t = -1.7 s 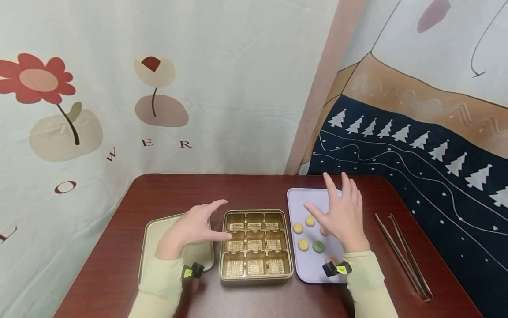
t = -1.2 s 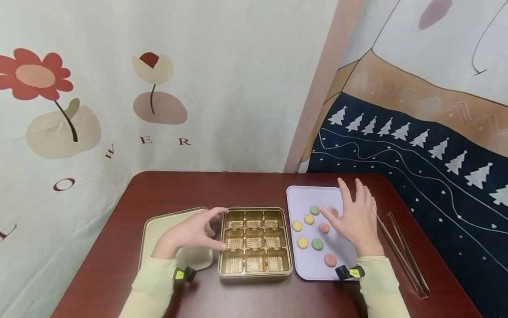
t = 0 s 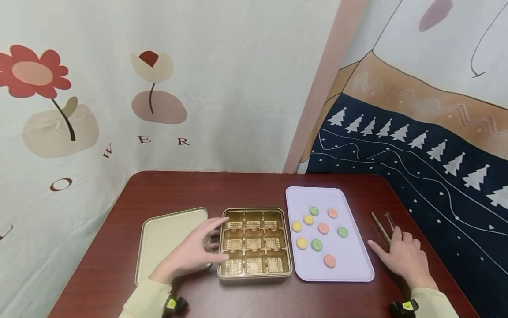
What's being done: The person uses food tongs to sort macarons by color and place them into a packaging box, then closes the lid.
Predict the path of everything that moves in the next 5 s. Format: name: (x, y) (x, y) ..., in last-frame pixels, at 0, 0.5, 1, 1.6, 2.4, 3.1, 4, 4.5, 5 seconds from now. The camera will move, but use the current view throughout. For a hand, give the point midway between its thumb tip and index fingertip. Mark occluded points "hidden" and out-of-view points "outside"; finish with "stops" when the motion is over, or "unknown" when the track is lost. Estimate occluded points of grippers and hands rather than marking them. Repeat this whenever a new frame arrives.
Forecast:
metal food tongs: (390, 237) (386, 235) (383, 232) (380, 230) (370, 222) (356, 229) (353, 236) (353, 235) (344, 219)
green macaron: (343, 232) (343, 232) (343, 232) (343, 232) (343, 232) (343, 232) (343, 231) (342, 230) (338, 214)
right hand: (379, 236) (385, 241) (387, 242) (387, 242) (381, 235) (366, 244) (361, 248) (360, 247) (355, 231)

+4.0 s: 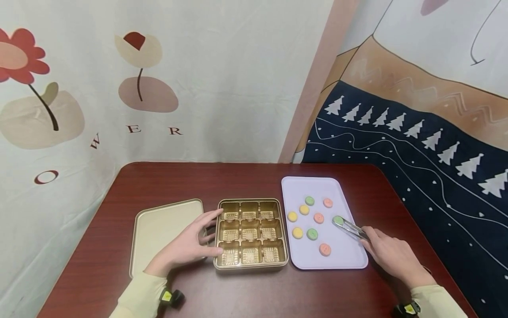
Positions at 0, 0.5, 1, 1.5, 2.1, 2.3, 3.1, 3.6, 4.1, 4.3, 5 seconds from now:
metal food tongs: (362, 234) (361, 233) (357, 218) (326, 217) (272, 239) (264, 247) (264, 245) (286, 230) (323, 222) (333, 225) (342, 240)
green macaron: (338, 221) (338, 220) (333, 204) (298, 206) (243, 239) (234, 248) (228, 255) stops
right hand: (356, 238) (355, 237) (350, 221) (317, 221) (265, 240) (259, 248) (259, 244) (279, 229) (318, 226) (327, 227) (334, 243)

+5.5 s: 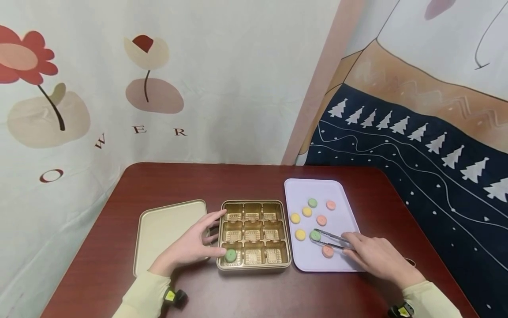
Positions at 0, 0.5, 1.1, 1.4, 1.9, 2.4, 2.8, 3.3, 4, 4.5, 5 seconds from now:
metal food tongs: (344, 243) (344, 243) (346, 238) (346, 228) (339, 220) (304, 222) (271, 225) (264, 227) (265, 229) (279, 223) (301, 221)
green macaron: (315, 236) (315, 235) (317, 229) (318, 217) (312, 209) (275, 215) (242, 224) (234, 235) stops
right hand: (336, 247) (335, 248) (337, 242) (337, 233) (331, 225) (295, 224) (263, 226) (256, 228) (256, 229) (270, 222) (294, 223)

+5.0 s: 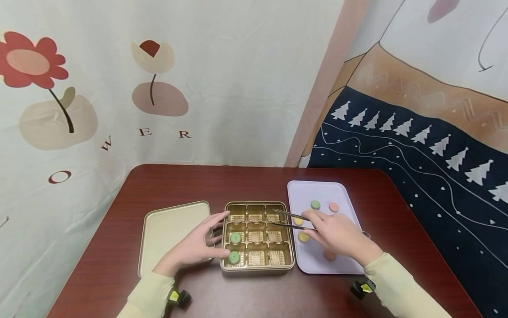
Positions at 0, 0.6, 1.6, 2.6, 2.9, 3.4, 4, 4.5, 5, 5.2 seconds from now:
metal food tongs: (304, 223) (324, 225) (341, 216) (340, 216) (340, 215) (340, 215) (341, 213) (335, 205) (321, 202) (313, 202)
green macaron: (315, 205) (315, 205) (315, 205) (316, 205) (315, 205) (315, 205) (317, 204) (310, 195) (295, 193) (286, 193)
right hand: (296, 225) (317, 230) (333, 220) (331, 216) (330, 216) (331, 217) (331, 215) (326, 210) (312, 206) (304, 205)

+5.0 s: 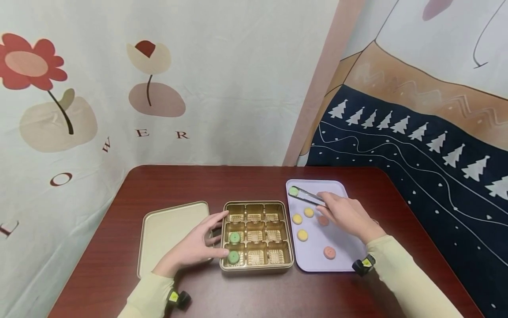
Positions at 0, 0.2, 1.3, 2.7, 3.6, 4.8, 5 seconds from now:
metal food tongs: (320, 201) (312, 201) (266, 208) (290, 203) (333, 213) (351, 229) (350, 231)
green macaron: (294, 192) (285, 192) (239, 216) stops
right hand: (311, 205) (303, 204) (258, 210) (283, 205) (325, 215) (342, 232) (341, 234)

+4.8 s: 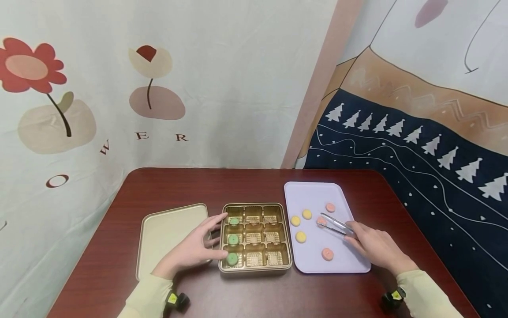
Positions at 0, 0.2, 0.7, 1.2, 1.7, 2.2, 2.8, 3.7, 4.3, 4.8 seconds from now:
metal food tongs: (348, 231) (348, 233) (347, 233) (347, 230) (348, 221) (335, 219) (305, 235) (287, 252) stops
pink macaron: (321, 222) (322, 222) (321, 221) (321, 218) (321, 209) (308, 207) (275, 229) (256, 251) (257, 256) (252, 259)
right hand: (339, 234) (339, 236) (337, 237) (337, 234) (338, 225) (326, 223) (296, 237) (280, 254) stops

